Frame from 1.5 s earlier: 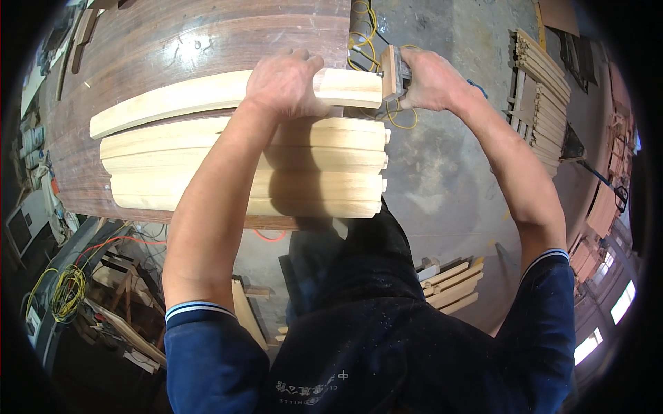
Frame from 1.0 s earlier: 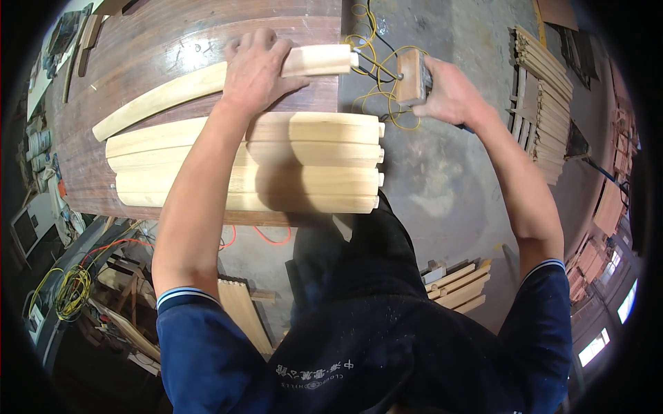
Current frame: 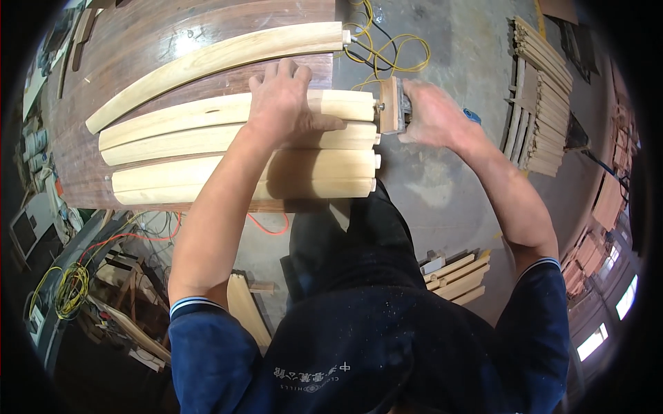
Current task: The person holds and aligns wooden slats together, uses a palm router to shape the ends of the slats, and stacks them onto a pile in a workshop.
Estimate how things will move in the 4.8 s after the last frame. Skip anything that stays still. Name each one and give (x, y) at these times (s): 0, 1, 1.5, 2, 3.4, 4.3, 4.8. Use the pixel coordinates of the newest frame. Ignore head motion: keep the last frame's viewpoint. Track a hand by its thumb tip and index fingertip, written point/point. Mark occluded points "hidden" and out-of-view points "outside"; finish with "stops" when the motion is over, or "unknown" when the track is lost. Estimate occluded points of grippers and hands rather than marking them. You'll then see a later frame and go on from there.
blue palm router: (423, 110) (424, 105) (423, 98) (417, 83) (426, 138) (430, 130) (429, 123)
curved wooden slat with dark knot: (230, 108) (229, 101) (227, 100) (227, 100) (223, 88) stops
left hand: (337, 118)/(306, 78) (326, 107)/(319, 75) (329, 109)/(319, 78) (331, 111)/(314, 84) (339, 138)/(328, 101) (344, 132)/(325, 101) (347, 133)/(325, 103)
right hand: (405, 131)/(406, 97) (398, 119)/(400, 89) (397, 117)/(402, 87) (404, 105)/(396, 73) (405, 157)/(405, 124) (404, 141)/(402, 109) (401, 132)/(404, 106)

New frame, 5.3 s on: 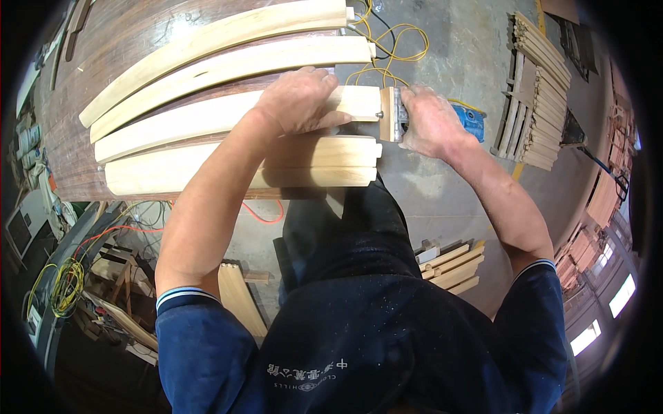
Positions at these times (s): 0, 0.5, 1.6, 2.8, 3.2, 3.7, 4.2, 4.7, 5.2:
blue palm router: (431, 118) (431, 117) (424, 94) (423, 142) (426, 138) (426, 136) (422, 119) (418, 114) (412, 110)
curved wooden slat: (228, 112) (229, 111) (226, 108) (216, 101) stops
curved wooden slat: (209, 156) (209, 156) (209, 156) (235, 140) (232, 141) (232, 138) stops
left hand: (347, 118)/(326, 86) (347, 117)/(328, 85) (326, 108)/(321, 79) (330, 142)/(333, 110) (337, 140)/(335, 107) (339, 141)/(338, 111) (339, 145)/(339, 113) (338, 145)/(339, 112) (332, 143)/(335, 112)
right hand: (399, 129)/(404, 99) (402, 129)/(407, 99) (411, 111)/(409, 78) (401, 161)/(402, 124) (403, 150)/(399, 120) (403, 148)/(401, 120) (401, 132)/(402, 107) (397, 128)/(399, 104) (397, 130)/(394, 103)

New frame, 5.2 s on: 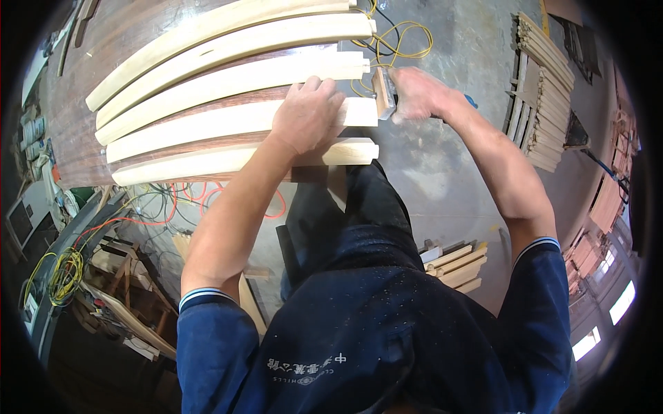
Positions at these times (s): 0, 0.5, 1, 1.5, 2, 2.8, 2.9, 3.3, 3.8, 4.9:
blue palm router: (414, 96) (424, 119) (420, 148) (424, 145) (425, 145) (424, 129) (423, 129) (421, 127) (453, 111) outside
curved wooden slat: (233, 119) (227, 105) (221, 106) (221, 106) (221, 106) (221, 106) (221, 106) (221, 106) (221, 106) (200, 119)
curved wooden slat: (232, 160) (232, 160) (232, 154) (230, 152) (230, 151) (230, 149) (230, 148) (230, 152) (228, 157) (193, 159)
left hand: (334, 128)/(337, 97) (319, 118)/(320, 84) (326, 151)/(315, 126) (323, 142)/(321, 124) (322, 136)/(322, 120) (324, 150)/(321, 126) (324, 150)/(322, 127) (334, 160)/(327, 130) (379, 173)/(371, 126) (343, 56)/(285, 45)
right hand: (399, 116)/(397, 91) (412, 143)/(405, 109) (396, 166)/(401, 135) (397, 153)/(398, 125) (398, 151)/(400, 124) (399, 134)/(398, 111) (398, 134)/(397, 110) (402, 141)/(404, 112) (432, 102)/(433, 75) outside

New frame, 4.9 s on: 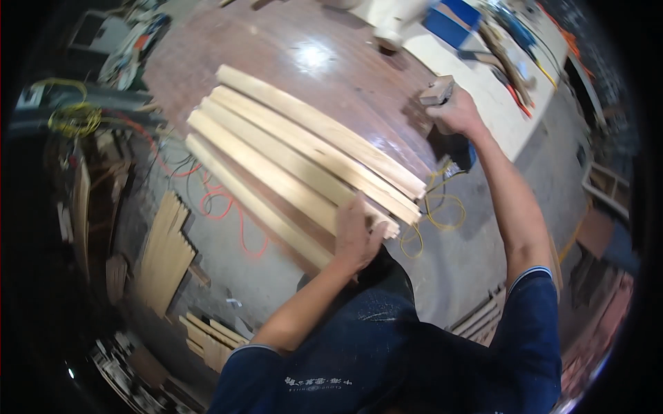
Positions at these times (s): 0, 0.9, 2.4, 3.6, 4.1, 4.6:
blue palm router: (450, 124) (425, 91) (425, 91) hidden hidden hidden
curved wooden slat: (326, 126) (289, 119) (420, 310) (514, 354) (520, 336) (528, 322)
curved wooden slat with dark knot: (316, 148) (288, 141) (408, 308) (516, 346) (522, 330) (531, 317)
curved wooden slat: (298, 165) (278, 158) (400, 312) (522, 341) (527, 325) (535, 313)
curved wooden slat: (275, 176) (273, 174) (374, 300) (524, 331) (529, 317) (538, 310)
curved wooden slat: (254, 203) (250, 193) (379, 324) (536, 333) (538, 317) (543, 309)
left hand: (383, 223)/(360, 189) (310, 200)/(267, 200) (346, 329)/(352, 311) (518, 322)/(513, 319) (528, 307)/(523, 306) (536, 306)/(531, 303)
right hand: (428, 109)/(434, 91) (341, 177)/(354, 143) (399, 340)/(397, 323) (503, 352)/(502, 342) (511, 332)/(510, 324) (522, 318)/(520, 314)

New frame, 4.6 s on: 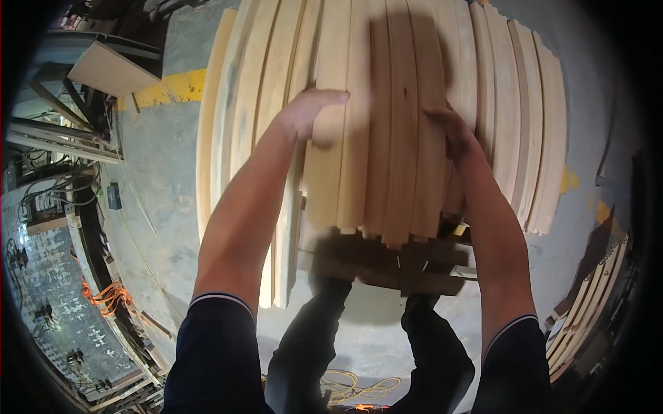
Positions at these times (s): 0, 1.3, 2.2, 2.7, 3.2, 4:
curved wooden slat: (432, 109) (407, 101) (471, 96) hidden hidden hidden
curved wooden slat with dark knot: (405, 112) (383, 98) (443, 90) hidden hidden hidden
curved wooden slat: (380, 109) (362, 94) (415, 83) hidden hidden hidden
curved wooden slat: (357, 106) (341, 84) (383, 71) hidden hidden hidden
curved wooden slat: (329, 106) (322, 73) (347, 67) hidden hidden hidden
left hand: (350, 96)/(354, 103) (340, 124)/(307, 81) (343, 400)/(318, 371) unknown
right hand: (424, 109)/(415, 113) (406, 120)/(403, 107) (482, 378)/(483, 366) (431, 412)/(429, 407) outside outside

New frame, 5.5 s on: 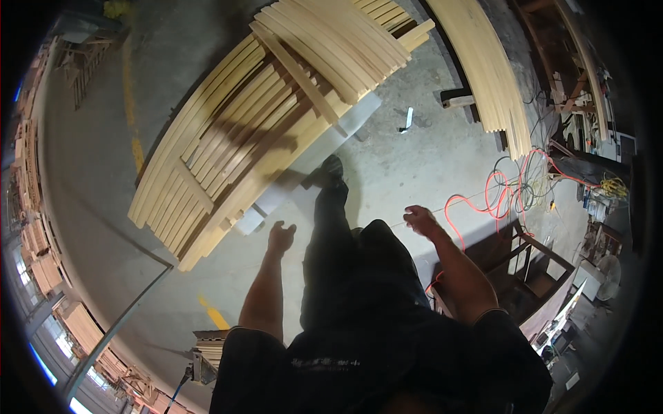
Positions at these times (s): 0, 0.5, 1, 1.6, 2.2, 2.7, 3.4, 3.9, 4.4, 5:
bundle of curved wooden slats: (313, 60) (313, 60) (319, 50) (318, 58) (322, 74) (338, 115) (338, 141) (374, 161) (466, 258) (487, 370)
left hand: (295, 227)/(283, 222) (305, 108)/(289, 109) (300, 85)/(298, 86) (296, 80)/(300, 80) (310, 130)/(314, 126) (315, 179)/(321, 174) (316, 185)/(323, 185) (343, 212)/(347, 199) (396, 265)/(402, 250) (459, 345)/(459, 334)
right hand: (402, 216)/(405, 210) (379, 98)/(393, 99) (358, 99)/(368, 87) (330, 57)/(335, 56) (355, 112)/(351, 108) (365, 166)/(362, 156) (344, 177)/(340, 171) (371, 215)/(366, 190) (418, 290)/(427, 256) (456, 364)/(467, 347)

